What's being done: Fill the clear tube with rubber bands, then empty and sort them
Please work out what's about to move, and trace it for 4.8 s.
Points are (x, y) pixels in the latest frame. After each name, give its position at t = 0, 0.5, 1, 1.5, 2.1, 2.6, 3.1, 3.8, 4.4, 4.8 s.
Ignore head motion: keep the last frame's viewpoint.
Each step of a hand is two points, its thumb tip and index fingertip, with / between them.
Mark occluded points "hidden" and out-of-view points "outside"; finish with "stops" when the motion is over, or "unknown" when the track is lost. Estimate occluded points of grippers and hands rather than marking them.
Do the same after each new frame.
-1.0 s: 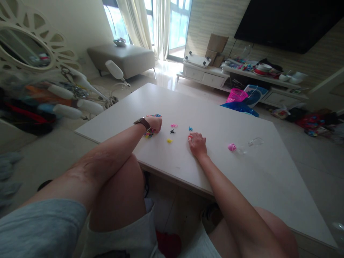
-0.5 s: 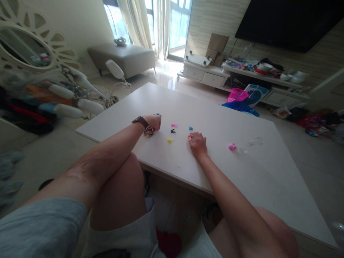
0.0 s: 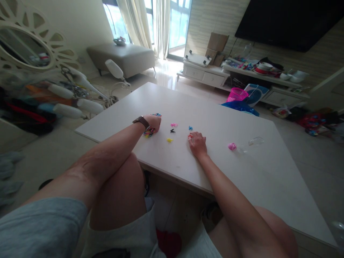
yellow rubber band: hidden hidden hidden hidden hidden hidden (175, 135) (171, 139) stops
left hand: (155, 131)/(158, 130) (155, 133)/(157, 132) (180, 130)/(178, 129) (188, 132)/(185, 131) (186, 128)/(184, 128) (188, 129)/(185, 130) (177, 135)/(177, 134) (170, 140)/(171, 139) (172, 141)/(171, 139) (172, 133)/(172, 133)
right hand: (190, 137)/(189, 135) (191, 137)/(189, 135) (186, 141)/(185, 135) (187, 140)/(185, 134) (191, 138)/(189, 138) (185, 143)/(184, 132) stops

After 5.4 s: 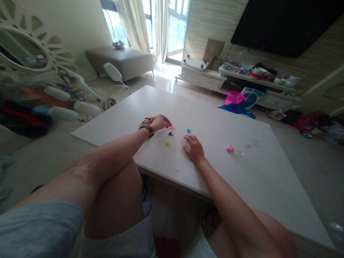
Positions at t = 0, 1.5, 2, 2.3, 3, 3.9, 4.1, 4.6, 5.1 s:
red rubber band: hidden hidden hidden hidden (161, 130) (179, 138) (180, 138) (188, 141) (189, 140)
left hand: (172, 126)/(170, 126) (152, 131)/(153, 128) (154, 129)/(153, 127) (154, 131)/(154, 128) (161, 132)/(160, 130) (177, 138)/(179, 138) (178, 138)/(179, 138) (177, 135)/(178, 135) (178, 135)/(178, 135)
right hand: (185, 144)/(182, 138) (185, 144)/(182, 139) (185, 144)/(183, 140) (185, 144)/(183, 141) (185, 144)/(183, 141) (182, 148)/(179, 139) (182, 148)/(179, 138) (189, 141)/(185, 136) (193, 138)/(189, 139)

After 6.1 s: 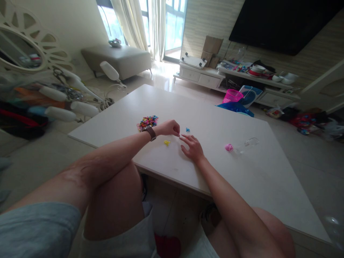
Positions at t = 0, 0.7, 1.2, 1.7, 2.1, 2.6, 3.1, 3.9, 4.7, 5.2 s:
blue rubber band: (180, 135) (181, 136) (182, 136) (187, 134) (188, 131) stops
left hand: (179, 136)/(178, 135) (182, 134)/(181, 135) (174, 126)/(172, 126) (171, 126)/(170, 123) (170, 125)/(171, 122) (166, 118)/(166, 117) (168, 121)/(168, 119) (161, 120)/(161, 119) stops
right hand: (182, 146)/(179, 139) (182, 145)/(179, 136) (183, 145)/(180, 137) (186, 140)/(185, 134) (188, 138)/(189, 132) (187, 139)/(186, 133) (184, 140)/(183, 134) (188, 138)/(188, 132) stops

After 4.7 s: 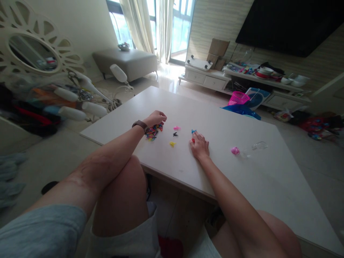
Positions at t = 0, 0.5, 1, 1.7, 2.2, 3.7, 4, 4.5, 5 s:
left hand: (167, 121)/(167, 120) (167, 121)/(167, 120) (167, 121)/(167, 120) (167, 121)/(167, 120) (161, 127)/(163, 125) (160, 128)/(161, 127) stops
right hand: (192, 140)/(193, 133) (192, 140)/(193, 134) (192, 140)/(192, 134) (192, 140)/(192, 136) (192, 140)/(191, 138) (192, 141)/(190, 141) stops

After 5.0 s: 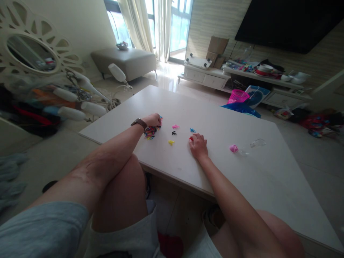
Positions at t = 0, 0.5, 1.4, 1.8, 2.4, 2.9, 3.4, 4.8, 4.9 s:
black rubber band: hidden hidden (161, 129) (174, 131) stops
red rubber band: hidden hidden hidden hidden hidden (179, 130) (186, 134) (191, 140) (191, 140)
left hand: (160, 127)/(160, 126) (159, 129)/(161, 127) (164, 127)/(163, 127) (177, 130)/(175, 130) (176, 131)/(173, 132) (179, 131)/(179, 131) (187, 135)/(186, 136) (175, 124)/(172, 123) (173, 122)/(171, 121)
right hand: (191, 140)/(189, 140) (191, 140)/(189, 140) (191, 140)/(190, 139) (189, 141)/(188, 137) (189, 141)/(188, 138) (188, 142)/(187, 138) (186, 145)/(184, 136) (191, 140)/(189, 136) (194, 139)/(191, 137)

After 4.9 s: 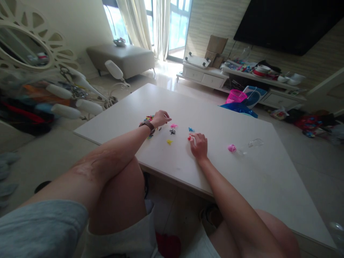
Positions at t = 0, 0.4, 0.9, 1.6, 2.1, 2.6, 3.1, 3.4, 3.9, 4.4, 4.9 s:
yellow rubber band: hidden hidden hidden hidden hidden (159, 127) (171, 140) stops
left hand: (172, 121)/(169, 121) (166, 121)/(164, 120) (159, 131)/(161, 126) (172, 129)/(171, 128) (155, 130)/(158, 129) (158, 128)/(160, 127) (170, 139)/(171, 139) (169, 137)/(169, 138) (153, 137)/(152, 134) (150, 138)/(152, 136) (148, 138)/(153, 136)

